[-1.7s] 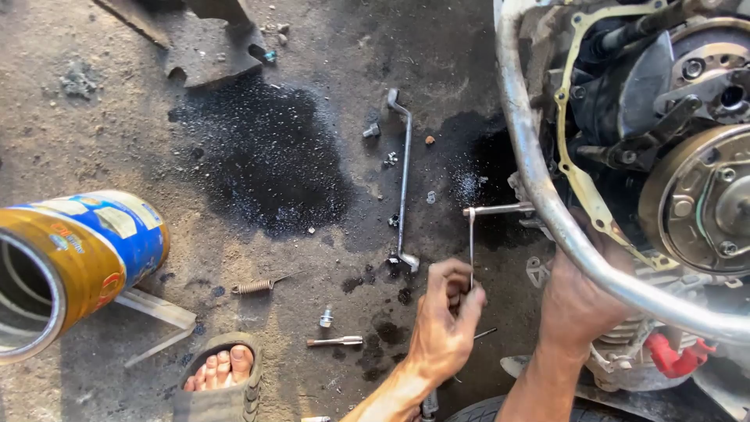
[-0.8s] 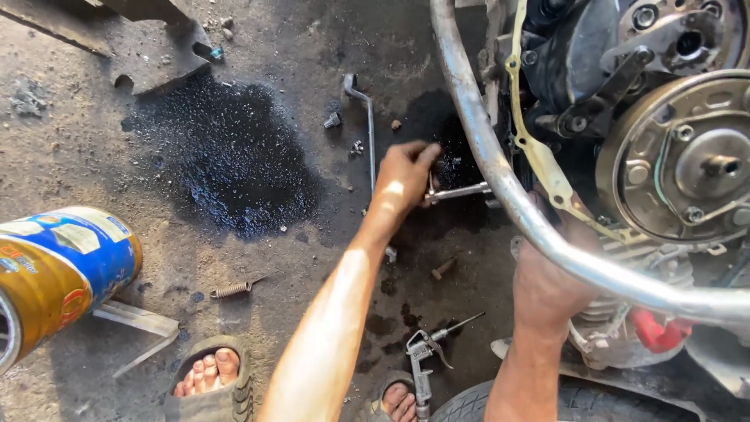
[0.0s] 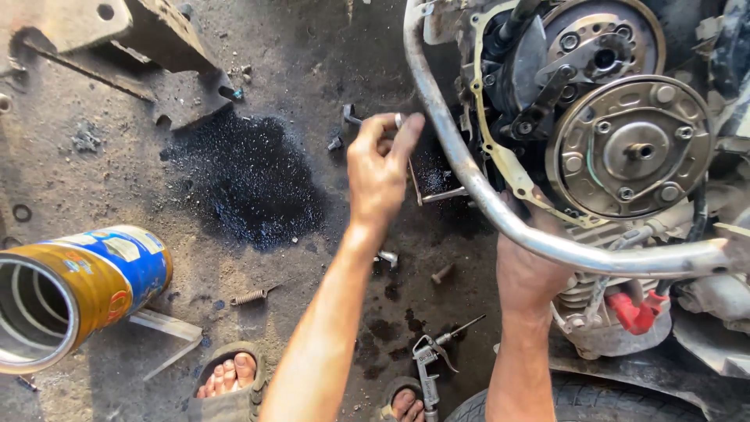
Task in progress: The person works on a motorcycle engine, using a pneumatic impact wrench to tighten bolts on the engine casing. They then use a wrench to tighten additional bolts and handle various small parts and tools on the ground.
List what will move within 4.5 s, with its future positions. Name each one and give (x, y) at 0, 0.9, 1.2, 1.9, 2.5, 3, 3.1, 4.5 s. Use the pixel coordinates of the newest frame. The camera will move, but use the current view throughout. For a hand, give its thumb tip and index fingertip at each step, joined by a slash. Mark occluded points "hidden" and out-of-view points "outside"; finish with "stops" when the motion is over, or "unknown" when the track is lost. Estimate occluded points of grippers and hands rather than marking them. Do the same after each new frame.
small combination wrench: (410, 168) (413, 193) (428, 239) (389, 198) (400, 203) stops
left hand: (416, 121)/(408, 126) (409, 198)/(422, 167) (433, 226)/(424, 200) (410, 196)/(407, 177) (427, 188)/(429, 214) (435, 194)/(432, 192) (426, 183)/(432, 209) (435, 195)/(428, 180)

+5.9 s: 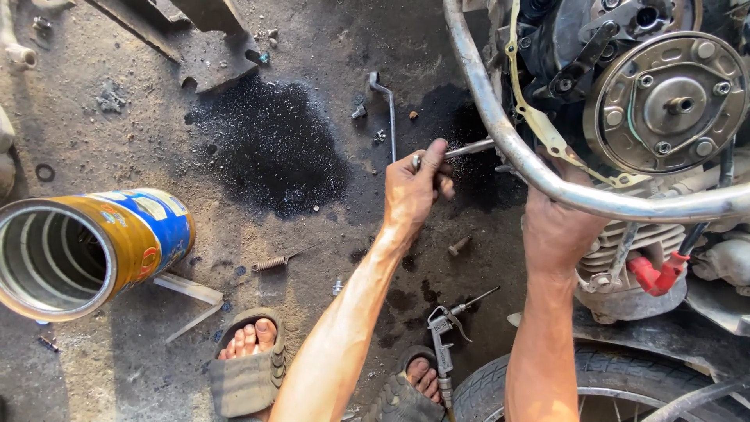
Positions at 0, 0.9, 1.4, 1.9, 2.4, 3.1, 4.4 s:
small combination wrench: (416, 162) (259, 290) stops
long steel bolt with thick head: (464, 150) (357, 279) stops
metal air blow gun: (441, 325) (448, 330) (430, 303) (454, 227) (466, 224) (431, 231) (387, 259)
left hand: (442, 139)/(450, 169) (453, 337)/(435, 290) (444, 285)/(452, 264) (483, 214)/(480, 174) (497, 207)/(494, 177) (451, 213)/(465, 189) (401, 239)/(389, 214)
right hand: (520, 165)/(537, 151) (538, 161)/(557, 145) (533, 163)/(543, 152) (541, 158)/(561, 148) (540, 158)/(553, 159) (539, 156)/(553, 159) (422, 158)/(429, 150)

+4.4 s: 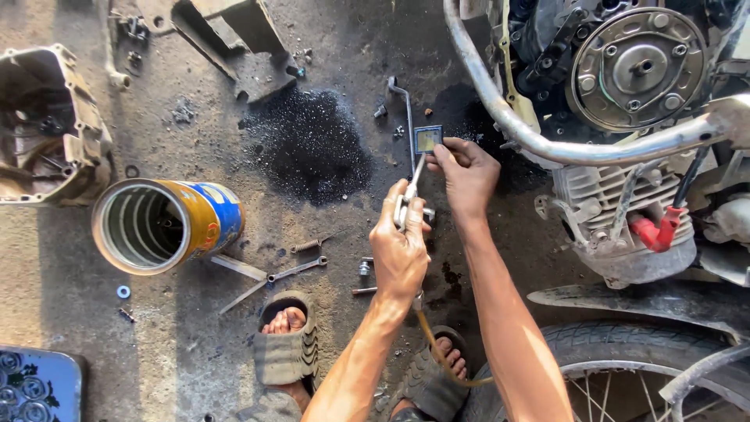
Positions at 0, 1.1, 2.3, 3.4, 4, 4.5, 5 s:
metal air blow gun: (403, 213) (426, 209) (523, 154) (537, 193) (460, 158) (482, 123) (474, 108)
small square oil filter screen: (428, 140) (460, 177) hidden (477, 162) stops
left hand: (416, 203)/(407, 187) (455, 207)/(434, 180) (534, 167)/(513, 153) (545, 228)/(529, 209) (487, 149)/(474, 132) (507, 115)/(497, 106) (502, 99)/(485, 81)
right hand: (436, 146)/(442, 139) (477, 175)/(480, 161) (505, 168)/(515, 140) (526, 141)/(494, 157) (542, 161)/(536, 162) (547, 154)/(541, 155) (546, 157)/(539, 160)

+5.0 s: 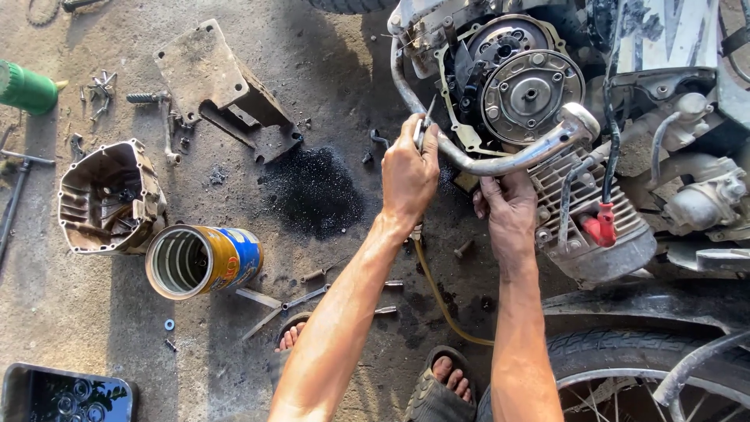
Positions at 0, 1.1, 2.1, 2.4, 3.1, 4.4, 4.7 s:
metal air blow gun: (420, 137) (401, 225) (409, 181) (409, 179) (410, 221) (383, 251) (388, 246)
pale yellow engine gasket: (456, 124) (470, 121) (455, 104) (459, 102) (461, 135) stops
left hand: (435, 127)/(427, 117) (416, 218)/(414, 198) (425, 170)/(431, 156) (428, 168)/(436, 153) (426, 215)/(424, 195) (377, 240)/(381, 230) (378, 234)/(382, 223)
right hand: (484, 168)/(482, 171) (503, 150)/(488, 148) (514, 146)/(509, 140) (515, 147)/(511, 140) (487, 177)/(488, 173) (487, 172)/(490, 160) (485, 171)/(500, 145)

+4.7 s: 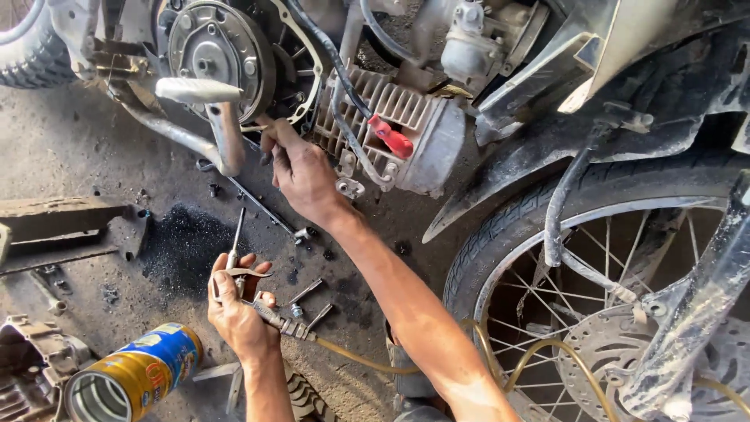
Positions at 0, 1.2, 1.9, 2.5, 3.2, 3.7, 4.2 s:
metal air blow gun: (236, 279) (255, 270) (245, 287) (383, 287) (386, 290) (322, 291) (133, 290)
small square oil filter screen: (235, 202) (235, 202) (235, 202) (235, 202) (250, 197) (139, 262) (98, 240)
left hand: (218, 275)/(226, 257) (245, 270)/(251, 255) (236, 277)/(246, 261) (380, 267)/(389, 261) (374, 286)/(370, 274) (335, 293)/(327, 276) (113, 292)/(114, 276)
right hand: (273, 148)/(256, 118) (283, 176)/(259, 158) (279, 179)/(257, 156) (345, 239)/(356, 239) (299, 186)/(313, 173) (232, 222)/(235, 222) (169, 211)/(132, 188)

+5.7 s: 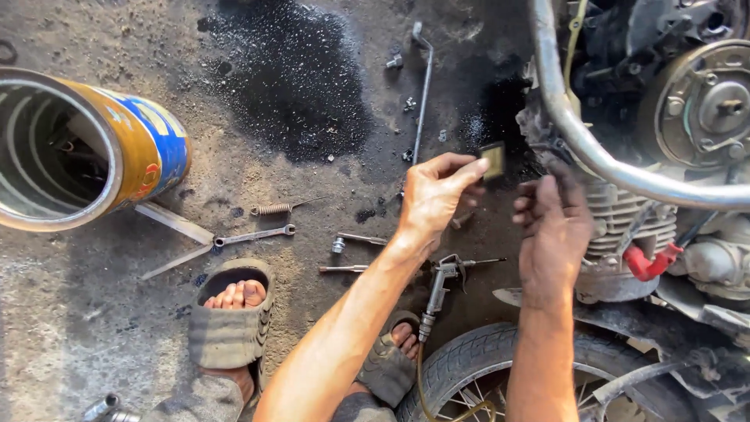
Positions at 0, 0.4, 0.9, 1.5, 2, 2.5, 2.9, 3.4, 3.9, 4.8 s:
small square oil filter screen: (492, 161) (546, 140) hidden hidden hidden hidden hidden hidden hidden hidden
left hand: (488, 166)/(481, 163) (538, 141)/(529, 142) (551, 127)/(547, 133) (567, 131)/(549, 131) (566, 143)/(548, 136) (594, 145)/(578, 141) (586, 132)/(564, 139) (559, 152)/(555, 133) (570, 145)/(554, 133) (521, 112)/(498, 102)
right hand: (548, 180)/(549, 171) (570, 168)/(570, 172) (571, 168)/(593, 154) (598, 164)/(576, 170) (577, 180)/(600, 153) (590, 183)/(616, 148) (588, 178)/(609, 149) (559, 152)/(553, 148) (542, 149)/(540, 149) (498, 189)/(493, 194)

